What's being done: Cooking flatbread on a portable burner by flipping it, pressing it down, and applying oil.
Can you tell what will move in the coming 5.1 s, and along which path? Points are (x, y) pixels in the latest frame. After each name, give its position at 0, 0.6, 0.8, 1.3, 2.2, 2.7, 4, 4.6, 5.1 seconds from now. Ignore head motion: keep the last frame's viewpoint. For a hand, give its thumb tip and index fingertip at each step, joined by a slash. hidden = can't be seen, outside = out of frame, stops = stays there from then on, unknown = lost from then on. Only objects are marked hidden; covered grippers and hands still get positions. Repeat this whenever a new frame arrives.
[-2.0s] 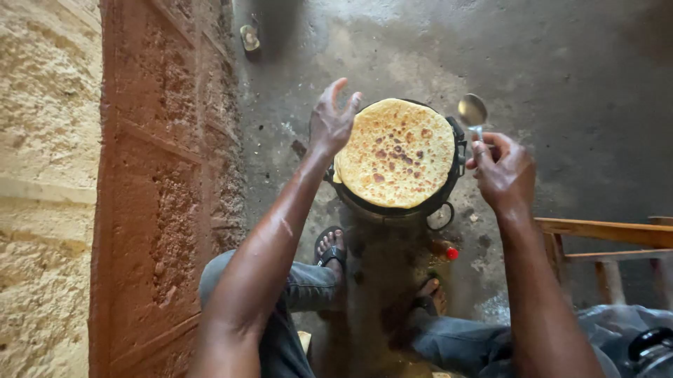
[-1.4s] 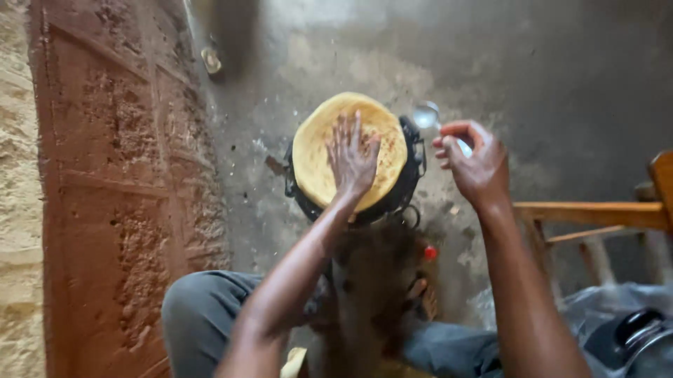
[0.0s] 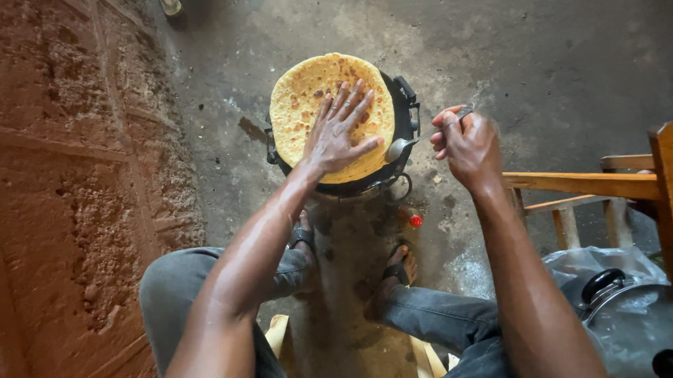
metal spoon: (417, 139) (411, 149) (412, 149) (409, 150) (409, 152) (432, 126) (401, 117) (427, 124) (431, 136)
left hand: (381, 142)/(372, 94) (383, 151)/(374, 95) (383, 151)/(373, 95) (384, 147)/(373, 92) (384, 147)/(374, 92) (375, 141)/(381, 120) (332, 126)/(330, 111) (378, 128)/(371, 89) (374, 111)/(355, 77)
right hand: (449, 116)/(435, 127) (431, 136)/(421, 142) (439, 134)/(425, 142) (436, 130)/(424, 140) (436, 133)/(423, 141) (454, 107)/(444, 115) (426, 103)/(408, 111) (452, 111)/(435, 117) (457, 119)/(435, 125)

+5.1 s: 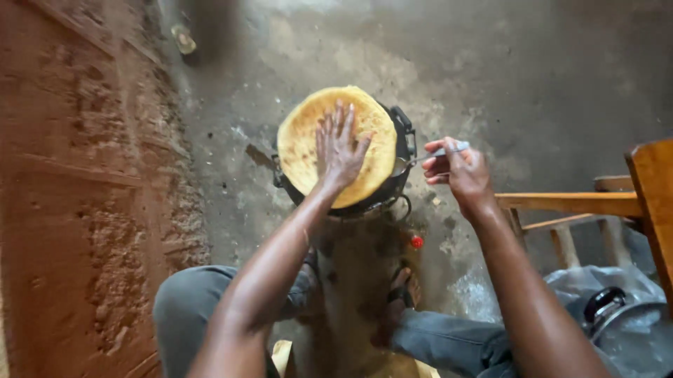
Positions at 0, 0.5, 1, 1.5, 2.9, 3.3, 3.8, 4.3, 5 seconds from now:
stack of flatbreads: (336, 147) (316, 149) (319, 149) (323, 152) (330, 153) (329, 152) (338, 178) (338, 178) (336, 164)
oil bottle with red cap: (411, 239) (411, 239) (411, 239) (427, 206) (411, 140) (477, 130) (472, 144) (473, 141) (456, 186)
left hand: (372, 136)/(354, 105) (344, 136)/(326, 122) (354, 139)/(339, 129) (350, 140)/(332, 133) (333, 159)/(333, 134) (325, 139)/(326, 141) outside (394, 221)/(409, 217) (380, 170)/(381, 132)
right hand: (448, 142)/(429, 148) (475, 135)/(441, 145) (416, 256)/(431, 231) (426, 208)/(439, 212) (397, 154)/(429, 124) (426, 143)/(462, 118) (429, 147)/(456, 127) (435, 151)/(469, 131) (434, 196)/(457, 178)

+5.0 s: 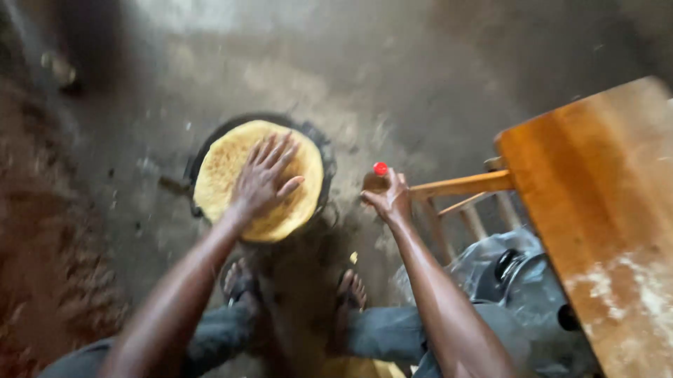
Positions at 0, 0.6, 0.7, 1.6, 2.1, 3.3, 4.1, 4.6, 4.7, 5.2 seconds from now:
stack of flatbreads: (259, 181) (251, 160) (252, 166) (255, 176) (255, 171) (260, 172) (261, 172) (237, 174) (256, 172) (254, 164)
metal spoon: hidden hidden hidden hidden (348, 150) (341, 155) (336, 138) (333, 126) (345, 112) (366, 120)
oil bottle with red cap: (376, 184) (344, 239) (344, 240) stops
left hand: (306, 180)/(300, 143) (289, 162)/(273, 132) (295, 167)/(282, 134) (304, 186)/(300, 151) (297, 169)/(286, 135) (298, 170)/(288, 137) (223, 144)/(231, 138) (256, 151)/(248, 142) (289, 158)/(270, 143) (282, 144)/(258, 121)
right hand: (362, 196)/(379, 176) (349, 223)/(343, 220) (358, 218)/(348, 218) (410, 139)/(403, 143) (356, 136)/(343, 146) (348, 146)/(336, 149) (328, 162)/(313, 160) (359, 126)/(336, 123) (372, 112)/(350, 108) (389, 118)/(368, 116)

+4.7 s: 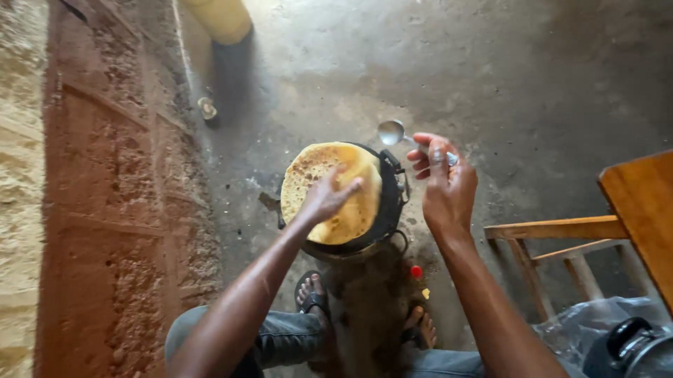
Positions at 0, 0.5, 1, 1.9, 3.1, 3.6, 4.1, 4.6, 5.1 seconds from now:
stack of flatbreads: (330, 193) (328, 186) (326, 197) (326, 187) (333, 199) (308, 196) (331, 197) stops
metal spoon: (410, 142) (433, 149) (415, 171) (410, 176) (412, 189) (373, 173) (402, 163) (413, 171) (407, 184)
left hand: (362, 183)/(347, 169) (357, 170)/(338, 149) (364, 197)/(354, 167) (362, 183)/(348, 155) (322, 163)/(324, 159) (305, 183)/(302, 179) (334, 164)/(335, 172) (359, 169)/(342, 150) (366, 199)/(357, 166)
right hand: (438, 142)/(416, 138) (457, 148)/(437, 146) (431, 169)/(413, 168) (422, 168)/(407, 166) (433, 175)/(414, 182) (401, 167)/(379, 169) (422, 158)/(403, 161) (431, 160)/(415, 168) (423, 176)/(410, 187)

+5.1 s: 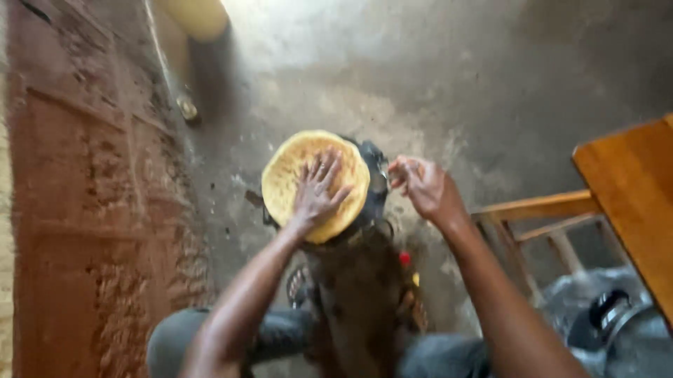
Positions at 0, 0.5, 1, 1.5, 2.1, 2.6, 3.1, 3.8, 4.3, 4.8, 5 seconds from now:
stack of flatbreads: (316, 186) (316, 189) (295, 186) (301, 188) (309, 186) (299, 185) (299, 187) (187, 220) (270, 157) (318, 189) (318, 196)
single flatbread: hidden hidden hidden hidden hidden (345, 177) (346, 177) (317, 171) (327, 206) hidden hidden
metal spoon: (389, 170) (387, 183) (329, 182) (341, 178) (363, 173) (379, 169) (366, 199) (334, 198) (375, 200) stops
left hand: (351, 188)/(341, 156) (325, 164)/(314, 153) (291, 168)/(286, 159) (325, 192)/(319, 166) (290, 148)/(307, 162) (318, 178)/(309, 175) (313, 179)/(307, 171) (192, 208)/(187, 192) (281, 199)/(273, 200) (319, 231)/(334, 214) (312, 242)/(333, 232)
right hand: (404, 162)/(392, 174) (407, 164)/(389, 174) (352, 174)/(332, 177) (362, 169)/(342, 173) (352, 170)/(343, 170) (403, 159)/(384, 159) (365, 201)/(369, 198) (360, 222)/(355, 214) (393, 204)/(388, 206) (392, 205)/(383, 201) (394, 204)/(387, 201)

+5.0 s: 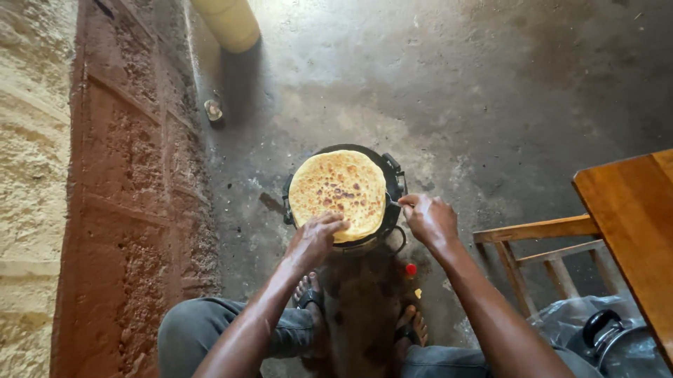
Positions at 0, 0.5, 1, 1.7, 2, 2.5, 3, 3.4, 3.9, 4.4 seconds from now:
stack of flatbreads: (338, 195) (336, 186) (337, 189) (318, 192) (322, 191) (327, 193) (335, 195) (335, 193) (325, 194) (334, 190)
metal spoon: (393, 202) (412, 172) (406, 173) (423, 185) hidden hidden hidden (481, 184) hidden hidden
oil bottle with red cap: (407, 268) (407, 268) (407, 268) (407, 268) (407, 268) (402, 260) (432, 189) (397, 202) (377, 202) (407, 136)
left hand: (328, 237)/(347, 230) (370, 204)/(370, 176) (370, 186)/(358, 161) (337, 183)/(330, 174) (340, 186)/(333, 176) (345, 184)/(334, 175) (348, 181)/(336, 181) (348, 179)/(336, 179) (357, 170)/(343, 172) (366, 204)/(370, 175)
right hand: (407, 207)/(400, 205) (431, 164)/(431, 163) (417, 167)/(409, 170) (456, 157)/(436, 176) (442, 247)/(447, 253) (391, 261)/(407, 247) (427, 195)/(451, 190) (420, 220)/(434, 199) (387, 227)/(408, 207) (387, 166)/(414, 142)

